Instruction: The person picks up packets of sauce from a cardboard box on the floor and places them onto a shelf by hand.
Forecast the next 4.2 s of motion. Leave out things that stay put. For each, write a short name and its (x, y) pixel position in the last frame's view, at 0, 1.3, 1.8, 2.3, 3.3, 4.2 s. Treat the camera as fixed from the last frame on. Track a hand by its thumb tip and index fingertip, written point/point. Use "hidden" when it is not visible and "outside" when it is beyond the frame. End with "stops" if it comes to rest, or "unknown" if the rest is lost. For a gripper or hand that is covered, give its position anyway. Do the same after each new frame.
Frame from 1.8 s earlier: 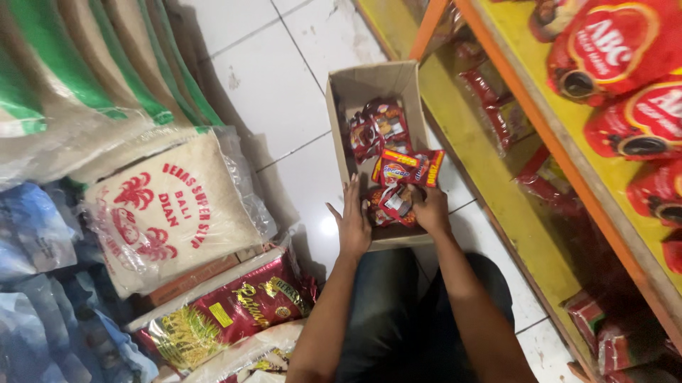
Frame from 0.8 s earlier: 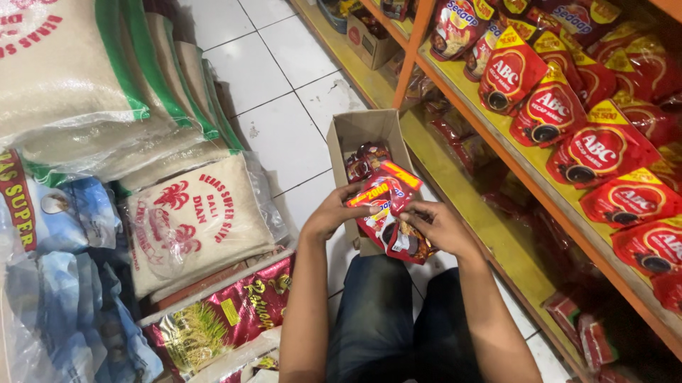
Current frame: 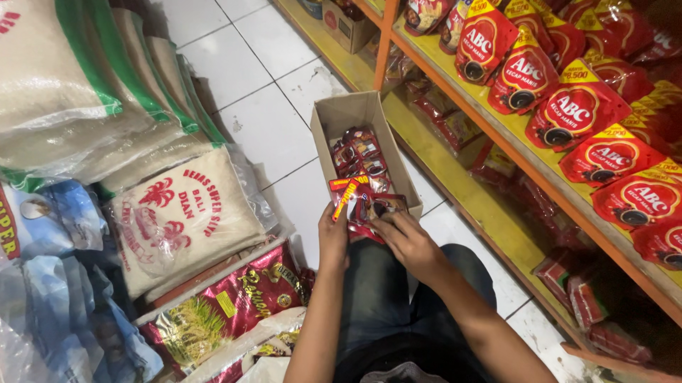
red Sedaap sauce packet: (378, 211) (393, 206) (402, 221) (504, 261) (592, 344) (535, 325)
red Sedaap sauce packet: (354, 205) (351, 213) (367, 213) (454, 229) (546, 336) (467, 310)
left hand: (346, 204)/(345, 196) (353, 217)/(353, 212) (366, 227)/(348, 206) (452, 228)/(450, 217) (543, 316)/(554, 299) (465, 281)/(472, 282)
right hand: (381, 235)/(374, 215) (399, 230)/(438, 193) (408, 227)/(411, 219) (500, 266)/(506, 252) (602, 354)/(602, 336) (529, 335)/(533, 321)

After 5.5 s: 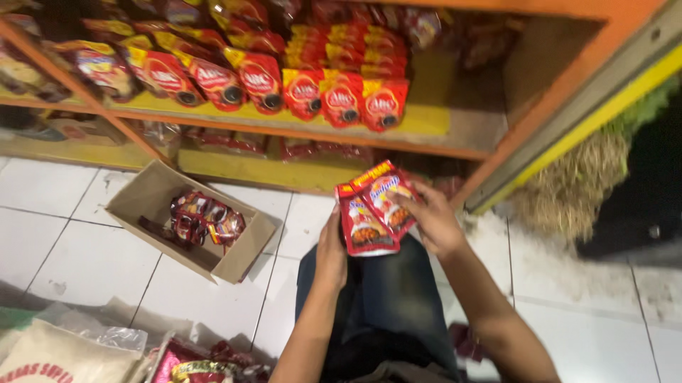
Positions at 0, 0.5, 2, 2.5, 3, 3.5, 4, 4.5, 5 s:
red Sedaap sauce packet: (390, 199) (509, 146) outside outside outside outside outside outside hidden
red Sedaap sauce packet: (364, 223) (399, 193) (389, 183) (408, 156) (446, 88) (436, 84) (439, 76) (439, 70) (437, 61)
left hand: (334, 214)/(351, 207) (373, 188)/(382, 181) (368, 185)/(372, 180) (370, 189)/(379, 184) (369, 190)/(375, 187) (369, 195)/(374, 190) stops
right hand: (394, 196)/(391, 184) (462, 153)/(459, 148) (409, 175)/(407, 163) (425, 160)/(424, 155) (448, 100)/(456, 94) (422, 108)/(442, 96) (430, 117)/(421, 96) (425, 125)/(423, 96) (415, 110)/(424, 93)

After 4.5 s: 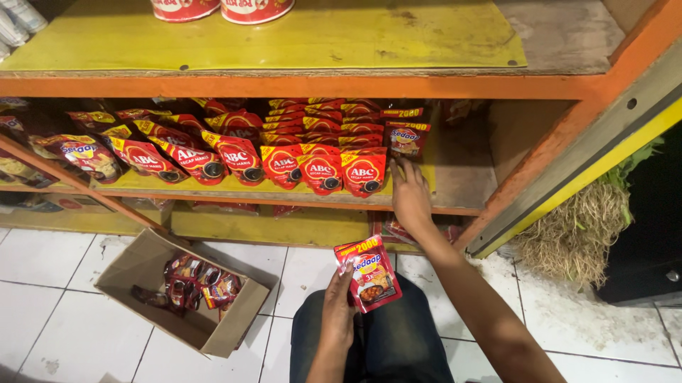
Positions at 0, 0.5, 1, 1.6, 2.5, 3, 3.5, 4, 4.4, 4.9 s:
red Sedaap sauce packet: (405, 139) (403, 131) (403, 136) (401, 129) (406, 122) stops
red Sedaap sauce packet: (371, 276) (371, 277) (373, 276) (377, 276) (409, 159) (400, 140) (398, 134) stops
red Sedaap sauce packet: hidden hidden hidden hidden (362, 263) (355, 269) (367, 252) (399, 163) (406, 156) (404, 150)
left hand: (348, 268)/(356, 261) (350, 269)/(357, 262) (349, 268)/(355, 260) (352, 268)/(360, 262) (346, 262)/(355, 253) (341, 267)/(349, 260) (353, 250)/(357, 238) (359, 269)/(360, 256) (363, 278)/(375, 272) (364, 255)/(364, 234)
right hand: (400, 188)/(395, 161) (389, 175)/(396, 156) (388, 178)/(398, 157) (386, 172)/(393, 152) (417, 162)/(419, 154) (394, 157)/(411, 146) (377, 261)/(372, 250) (399, 173)/(411, 165) (397, 177)/(416, 165) (393, 175)/(394, 157)

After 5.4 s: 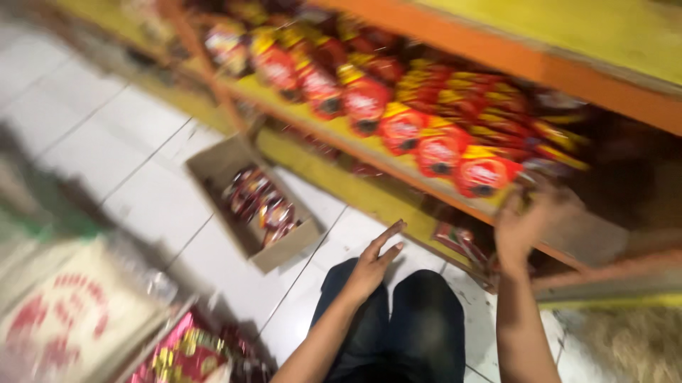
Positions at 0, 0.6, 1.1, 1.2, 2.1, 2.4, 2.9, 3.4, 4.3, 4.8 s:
red Sedaap sauce packet: hidden hidden hidden hidden hidden hidden hidden (315, 256) (297, 250) (303, 250)
bunch of red Sedaap sauce packets: hidden (290, 229) (310, 259) (313, 264) (322, 272) (321, 272) (326, 275) (318, 260) (302, 257) (307, 254)
open cardboard box: (253, 202) (261, 189) (271, 214) (271, 208) stops
left hand: (401, 245)/(401, 224) (298, 245)/(289, 248) (280, 254)/(271, 227) (281, 257)/(270, 227) (280, 258)/(273, 231) (281, 256)/(275, 233) (290, 256)/(276, 232) (284, 251)/(277, 232) (286, 259)/(287, 247) (288, 262)/(266, 231)
right hand: (516, 191)/(531, 178) (308, 244)/(303, 228) (317, 257)/(305, 252) (312, 259)/(298, 251) (320, 272)/(305, 255) (321, 278)/(305, 258) (322, 289)/(323, 268) (314, 265)/(309, 249) (303, 257)/(303, 242) (309, 248)/(306, 238)

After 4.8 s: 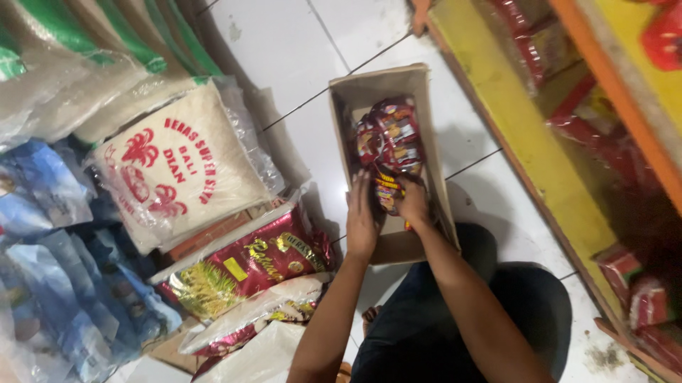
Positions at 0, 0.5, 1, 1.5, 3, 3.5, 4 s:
red Sedaap sauce packet: (388, 191) (456, 237) (546, 331) outside outside outside outside
bunch of red Sedaap sauce packets: (388, 194) (448, 232) (532, 329) outside outside outside outside
open cardboard box: (390, 164) (374, 174) (383, 190) stops
left hand: (375, 216)/(366, 175) (376, 204)/(359, 179) (533, 329)/(529, 290) outside outside outside outside
right hand: (395, 194)/(396, 179) (477, 243)/(475, 223) (599, 356)/(597, 316) outside outside outside outside

